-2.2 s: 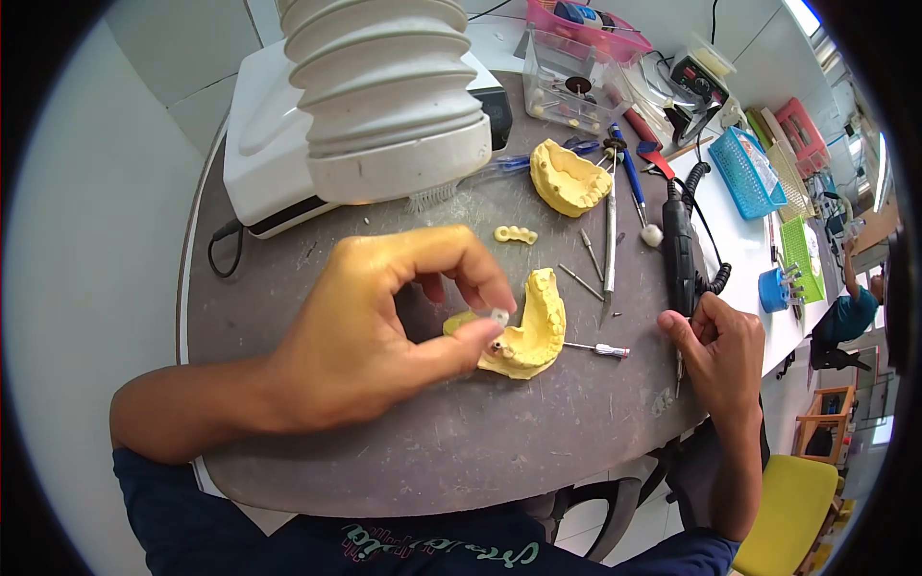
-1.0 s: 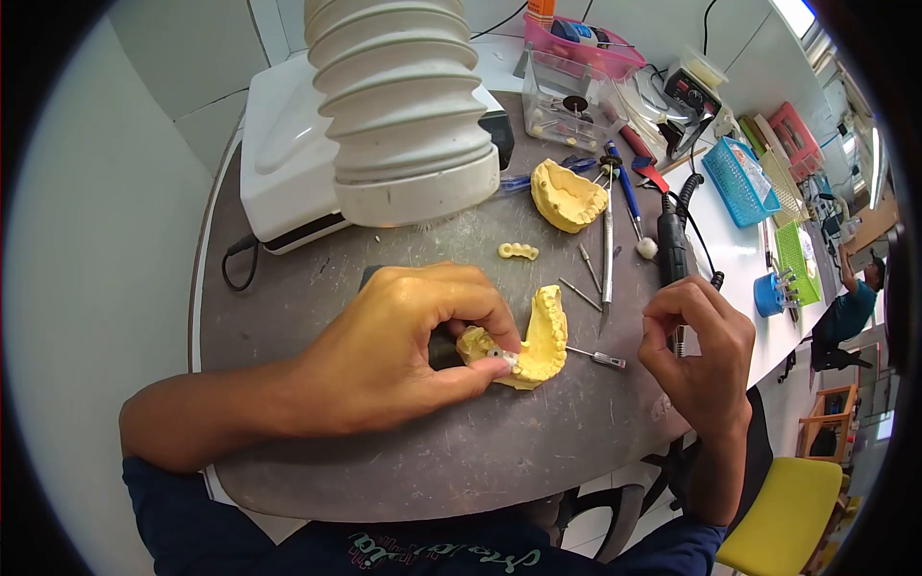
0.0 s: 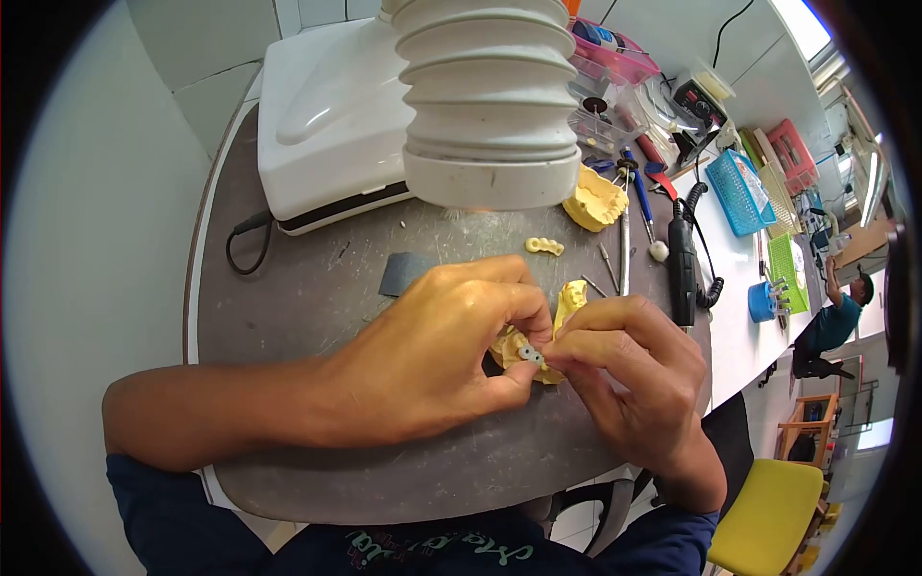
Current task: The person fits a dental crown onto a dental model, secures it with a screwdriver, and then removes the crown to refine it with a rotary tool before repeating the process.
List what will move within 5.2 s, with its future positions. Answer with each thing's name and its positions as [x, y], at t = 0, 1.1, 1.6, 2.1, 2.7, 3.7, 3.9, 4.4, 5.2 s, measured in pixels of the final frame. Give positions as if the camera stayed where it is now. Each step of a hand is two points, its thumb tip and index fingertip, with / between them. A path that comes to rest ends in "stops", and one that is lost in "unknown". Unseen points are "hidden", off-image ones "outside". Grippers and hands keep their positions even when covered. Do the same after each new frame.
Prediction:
small silver screwdriver: hidden [607, 351] [655, 349] [574, 357] [561, 360] [559, 357] [576, 361] [564, 361] [589, 367]
right hand: [556, 360]/[557, 338] [613, 368]/[622, 352] [652, 354]/[659, 342] [580, 372]/[586, 343] [574, 375]/[585, 350] [569, 369]/[598, 344] [561, 383]/[596, 348] [553, 383]/[600, 357] [551, 386]/[607, 349]

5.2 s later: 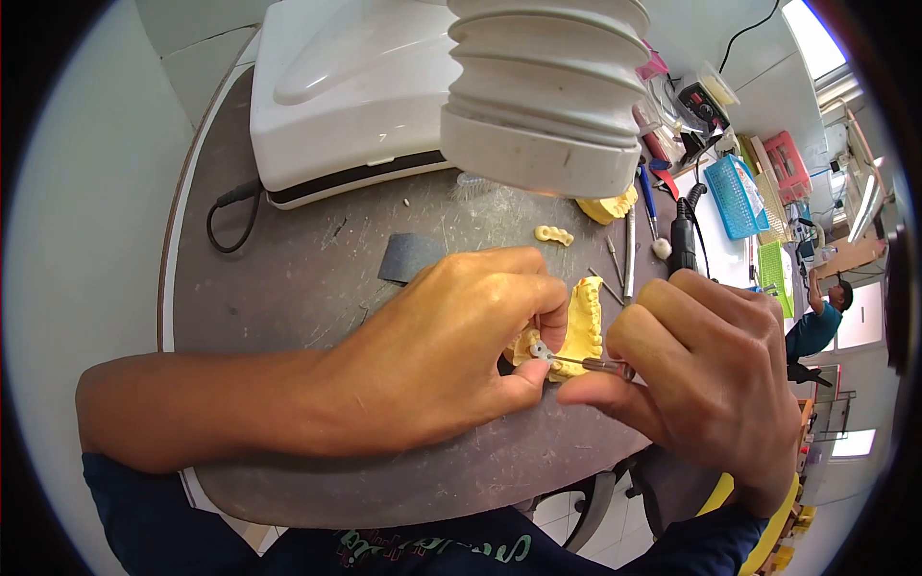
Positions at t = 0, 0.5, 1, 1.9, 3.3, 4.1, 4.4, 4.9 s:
small white dental crown: [545, 354] [544, 354] [545, 356] hidden [543, 352] [544, 354] [548, 352] [561, 314]
small silver screwdriver: [596, 364] [595, 369] [589, 366] [584, 364] [557, 353] [643, 334] [649, 345] [642, 347]
right hand: [566, 385]/[626, 349] [592, 382]/[631, 347] [613, 384]/[624, 364] [609, 382]/[619, 363] [591, 385]/[606, 355] [656, 364]/[677, 342] [665, 356]/[669, 342] [681, 326]/[710, 334]

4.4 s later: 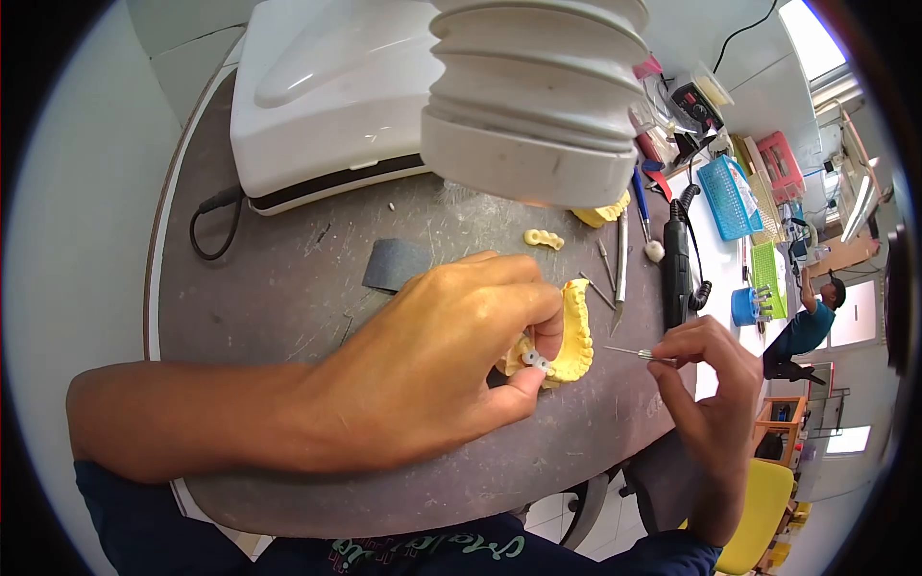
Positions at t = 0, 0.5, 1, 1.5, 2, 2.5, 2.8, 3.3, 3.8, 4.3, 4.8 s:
small white dental crown: [539, 361] [552, 322] [552, 273] [544, 266] [550, 275] [549, 278] [547, 278] [542, 285] stops
black rotary tool with coiled cord: [676, 271] [676, 271] [726, 265] [747, 323] [727, 362] [716, 371] [710, 368] [716, 364] stops
left hand: [513, 370]/[526, 343] [531, 342]/[537, 317] [556, 275]/[558, 254] [546, 257]/[549, 247] [551, 270]/[541, 250] [549, 278]/[537, 250] [551, 280]/[540, 255] [531, 282]/[536, 267] [531, 282]/[536, 267] [532, 281]/[537, 267] [529, 291]/[534, 273]
right hand: [658, 362]/[662, 348] [674, 331]/[704, 338] [719, 305]/[713, 338] [631, 300]/[642, 253] [600, 334]/[628, 300] [588, 333]/[610, 303] [577, 327]/[605, 298] [578, 328]/[599, 297] [581, 326]/[604, 298] [586, 330]/[607, 302] [578, 329]/[601, 295]

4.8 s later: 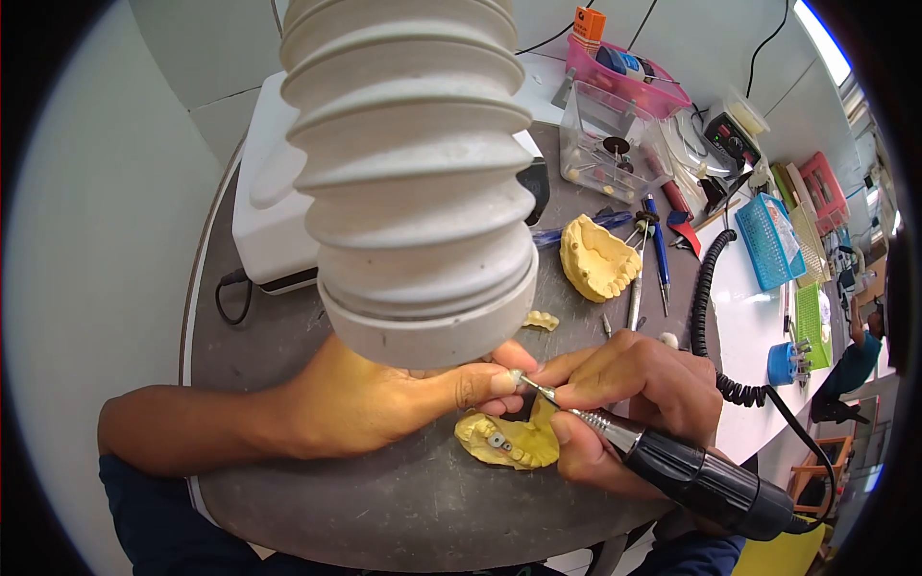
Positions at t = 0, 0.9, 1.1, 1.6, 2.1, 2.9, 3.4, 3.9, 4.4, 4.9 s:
black rotary tool with coiled cord: [689, 475] [695, 471] [693, 472] [692, 473] [693, 480] [682, 480] [680, 485] [668, 502] stops
right hand: [540, 422]/[564, 393] [544, 427]/[566, 398] [547, 433]/[567, 401] [545, 432]/[564, 404] [556, 431]/[573, 408] [546, 430]/[568, 404] [541, 430]/[558, 405] [541, 432]/[569, 411] stops

